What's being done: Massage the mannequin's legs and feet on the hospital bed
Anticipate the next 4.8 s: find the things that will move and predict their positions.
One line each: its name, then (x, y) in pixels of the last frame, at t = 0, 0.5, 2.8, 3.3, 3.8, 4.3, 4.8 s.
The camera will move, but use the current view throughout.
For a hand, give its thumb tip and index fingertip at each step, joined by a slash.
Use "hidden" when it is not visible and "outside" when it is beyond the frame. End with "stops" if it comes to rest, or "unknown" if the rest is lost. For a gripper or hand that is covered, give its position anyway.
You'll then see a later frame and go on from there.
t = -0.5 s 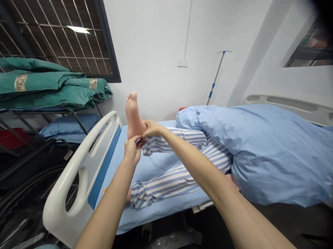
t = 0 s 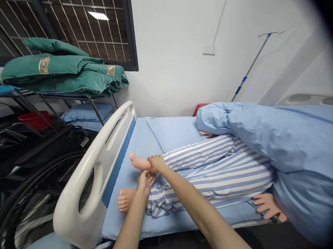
mannequin's right leg in striped pajamas: (188, 156) (189, 158) (237, 245) stops
mannequin's left leg in striped pajamas: (206, 187) (206, 187) outside (265, 202) (215, 209) (210, 205) (217, 209)
left hand: (149, 172)/(149, 171) (147, 183)/(143, 177) unknown

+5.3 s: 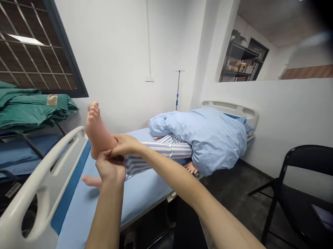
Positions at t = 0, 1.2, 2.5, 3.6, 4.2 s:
mannequin's left leg in striped pajamas: (146, 154) (146, 179) (151, 179) (139, 158) (150, 177)
left hand: (111, 152)/(111, 146) (100, 206)/(100, 196) (102, 215)/(99, 214) (100, 156)/(103, 152) (96, 206)/(96, 203)
right hand: (107, 157)/(109, 149) (96, 212)/(101, 193) (98, 218)/(103, 198) (103, 157)/(104, 144) (100, 210)/(103, 193)

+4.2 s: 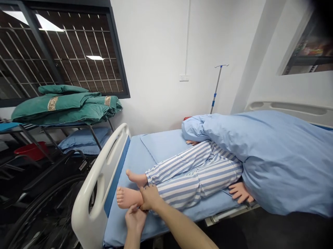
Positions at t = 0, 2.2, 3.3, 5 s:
right hand: (140, 211)/(142, 193) (183, 182)/(181, 183) (183, 184)/(181, 183) (187, 164)/(184, 161)

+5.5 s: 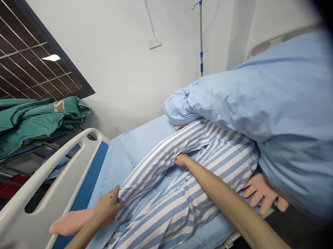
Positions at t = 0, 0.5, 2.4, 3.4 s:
mannequin's right leg in striped pajamas: (157, 161) (162, 137) (161, 167) (158, 150)
left hand: (120, 201)/(121, 188) (138, 182)/(137, 176) (123, 201)/(127, 188) (128, 190)/(129, 180)
right hand: (173, 162)/(170, 157) (171, 148)/(170, 141) unknown

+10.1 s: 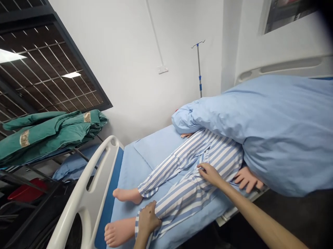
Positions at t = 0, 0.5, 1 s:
mannequin's left leg in striped pajamas: (185, 194) (182, 184) (186, 185)
left hand: (156, 221)/(156, 204) (145, 205)/(150, 188) (150, 213)/(153, 193)
right hand: (201, 170)/(198, 170) (213, 212)/(202, 202) (200, 188)/(196, 180)

